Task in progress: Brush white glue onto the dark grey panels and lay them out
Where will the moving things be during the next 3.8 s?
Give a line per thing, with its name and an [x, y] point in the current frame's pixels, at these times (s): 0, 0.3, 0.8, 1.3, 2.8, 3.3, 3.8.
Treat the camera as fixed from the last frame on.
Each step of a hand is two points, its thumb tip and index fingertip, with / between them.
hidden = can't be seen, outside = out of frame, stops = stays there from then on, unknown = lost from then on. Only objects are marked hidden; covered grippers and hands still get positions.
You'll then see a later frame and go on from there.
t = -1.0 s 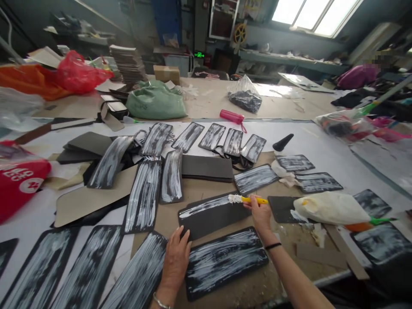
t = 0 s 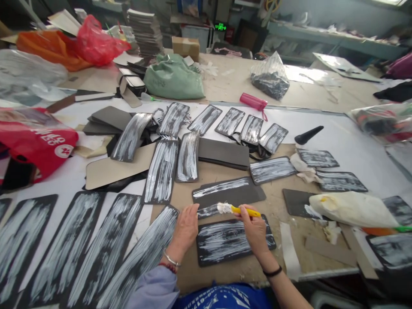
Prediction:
yellow-handled glue brush: [238, 210] [273, 204] [247, 212] [252, 202] [232, 214] [224, 204] [269, 190]
right hand: [242, 207]/[241, 207] [277, 199]/[275, 202] [247, 214]/[242, 210] [251, 203]/[247, 199] [232, 211]/[226, 210] [228, 199]/[224, 199] [271, 186]/[267, 188]

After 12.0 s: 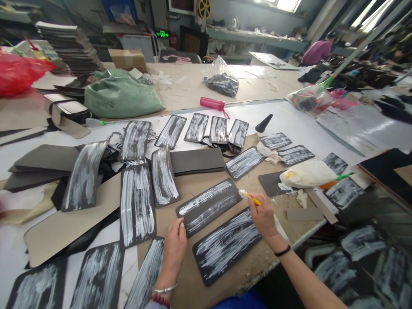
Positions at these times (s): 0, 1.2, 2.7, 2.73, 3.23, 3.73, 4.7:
yellow-handled glue brush: [251, 198] [219, 219] [242, 188] [240, 190] [239, 200] [240, 209] [217, 220]
left hand: [182, 223]/[184, 219] [183, 225]/[186, 219] [191, 236]/[189, 228] [191, 236]/[189, 228] [189, 233]/[188, 227] [185, 228]/[182, 220] [187, 223]/[187, 227]
right hand: [250, 198]/[248, 197] [220, 219]/[217, 218] [242, 191]/[238, 190] [241, 192]/[236, 190] [239, 203]/[234, 201] [238, 214]/[232, 211] [220, 215]/[212, 219]

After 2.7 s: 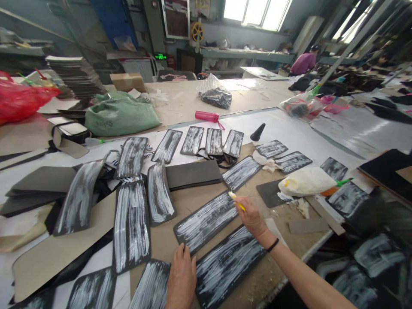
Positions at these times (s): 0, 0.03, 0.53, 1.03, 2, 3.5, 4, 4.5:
yellow-handled glue brush: [238, 202] [235, 204] [236, 215] [237, 224] [212, 239] [285, 248] outside outside
dark grey rectangular panel: [207, 221] [207, 221] [207, 221] [207, 221] [207, 221] hidden [307, 258] [288, 255]
left hand: [188, 257]/[186, 248] [188, 257]/[187, 248] [186, 254]/[185, 247] [181, 248]/[179, 239] [183, 243]/[183, 247] unknown
right hand: [238, 205]/[234, 204] [236, 206]/[232, 204] [236, 218]/[230, 216] [235, 230]/[229, 227] [214, 234]/[208, 238] [295, 246]/[283, 242] outside outside/[355, 300]

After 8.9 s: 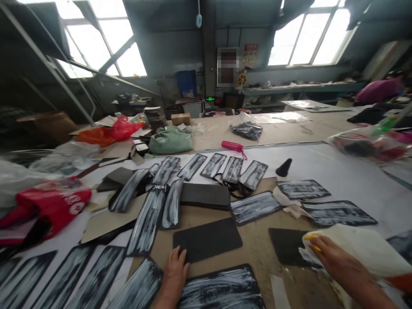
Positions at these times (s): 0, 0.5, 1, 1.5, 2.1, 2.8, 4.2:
yellow-handled glue brush: hidden hidden [230, 240] [186, 235] [243, 232] [205, 254] [177, 246]
dark grey rectangular panel: [207, 239] [207, 239] [207, 239] [207, 239] [207, 239] [207, 239] [175, 252]
left hand: [182, 261]/[185, 251] [186, 264]/[186, 252] [176, 267]/[180, 254] [179, 272]/[184, 260] [180, 265]/[183, 257] [169, 248]/[176, 247] [163, 259]/[159, 262]

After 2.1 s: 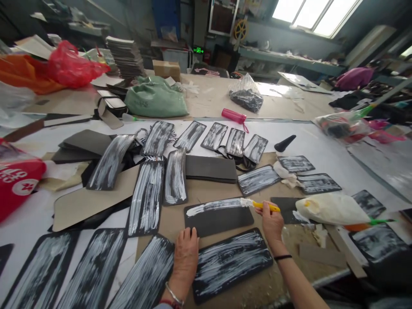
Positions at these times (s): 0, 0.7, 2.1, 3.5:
yellow-handled glue brush: [260, 205] [227, 228] [214, 231] [248, 219]
dark grey rectangular panel: [219, 216] [219, 216] [194, 229] [213, 224]
left hand: [194, 237]/[195, 228] [183, 224]/[188, 222] [180, 237]/[176, 240] [192, 249]/[191, 244]
right hand: [265, 200]/[263, 204] [233, 225]/[232, 226] [217, 234]/[213, 227] [252, 216]/[248, 214]

